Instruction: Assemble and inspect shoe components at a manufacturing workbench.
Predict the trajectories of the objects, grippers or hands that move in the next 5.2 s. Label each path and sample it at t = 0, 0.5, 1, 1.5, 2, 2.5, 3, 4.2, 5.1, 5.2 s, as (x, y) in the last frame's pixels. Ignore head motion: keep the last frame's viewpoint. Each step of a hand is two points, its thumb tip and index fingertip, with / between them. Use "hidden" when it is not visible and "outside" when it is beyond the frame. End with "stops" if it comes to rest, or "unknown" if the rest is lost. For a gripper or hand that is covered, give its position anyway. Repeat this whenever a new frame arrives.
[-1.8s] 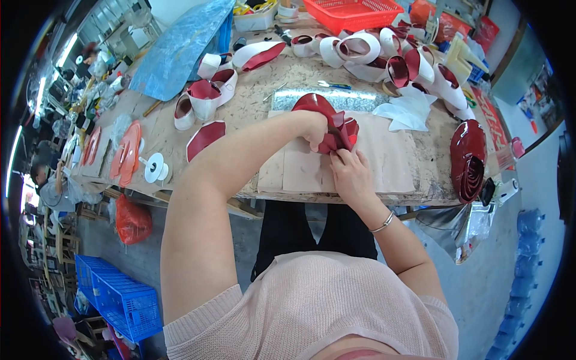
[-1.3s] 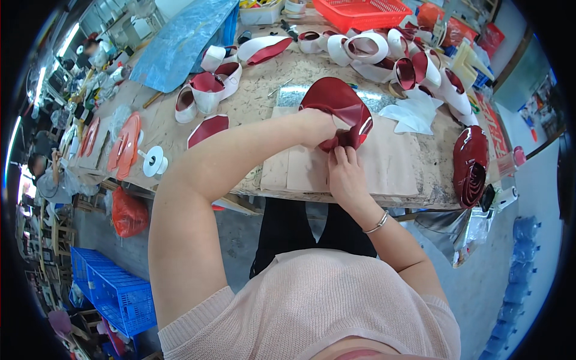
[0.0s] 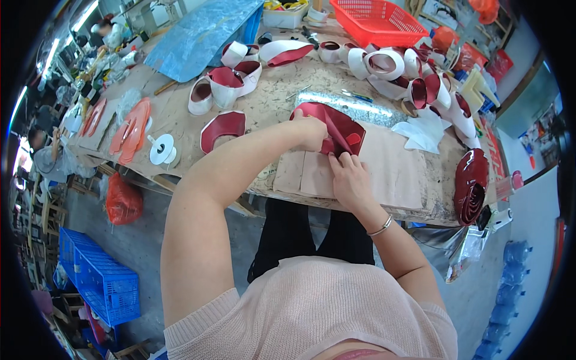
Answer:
glossy dark red shoe upper with lining: (335, 127) (340, 126) (332, 129) (335, 127) (315, 131) (316, 125) (324, 125) (347, 114) (366, 128) (367, 126)
left hand: (314, 148)/(316, 146) (310, 150)/(316, 142) (307, 148)/(309, 144) (299, 140)/(300, 138) (297, 146)/(296, 144) (330, 171)/(328, 148) (335, 167)/(329, 142) (346, 163)/(346, 159) (336, 173)/(341, 163) (348, 183)/(349, 164)
right hand: (337, 174)/(334, 156) (326, 168)/(325, 155) (326, 168)/(324, 151) (317, 169)/(316, 151) (310, 166)/(309, 153) (332, 174)/(332, 155) (356, 166)/(353, 157) (359, 158)/(355, 140) (349, 155)/(353, 155) (349, 155)/(355, 156)

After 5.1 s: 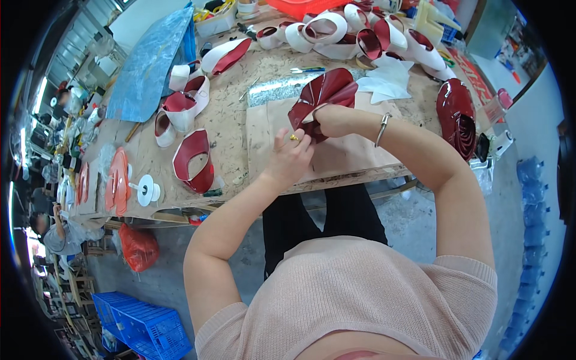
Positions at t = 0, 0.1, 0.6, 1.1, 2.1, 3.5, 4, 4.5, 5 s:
glossy dark red shoe upper with lining: (324, 99) (324, 97) (333, 104) (337, 103) (343, 122) (334, 112) (323, 96) (302, 109) (313, 118)
left hand: (309, 154)/(310, 142) (323, 160)/(318, 140) (338, 166)/(323, 140) (352, 171)/(332, 138) (354, 177)/(337, 136) (297, 149)/(299, 138) (296, 138)/(294, 133) (310, 132)/(307, 120) (320, 148)/(319, 135)
right hand: (317, 131)/(322, 130) (317, 131)/(324, 129) (335, 129)/(334, 124) (331, 127)/(335, 123) (359, 131)/(359, 124) (322, 160)/(327, 135) (313, 148)/(317, 123) (323, 106)/(304, 114) (328, 90)/(310, 97)

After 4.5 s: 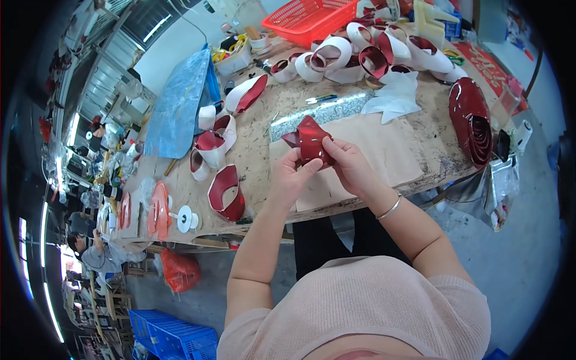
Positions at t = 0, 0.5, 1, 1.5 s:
glossy dark red shoe upper with lining: (311, 142) (322, 148) (302, 152) (300, 168)
left hand: (320, 162)/(318, 151) (334, 175)/(331, 163) (308, 175)/(301, 159) (265, 171)/(288, 159)
right hand: (329, 137)/(314, 146) (331, 122)/(316, 131) (306, 170)/(308, 169) (307, 195)/(311, 187)

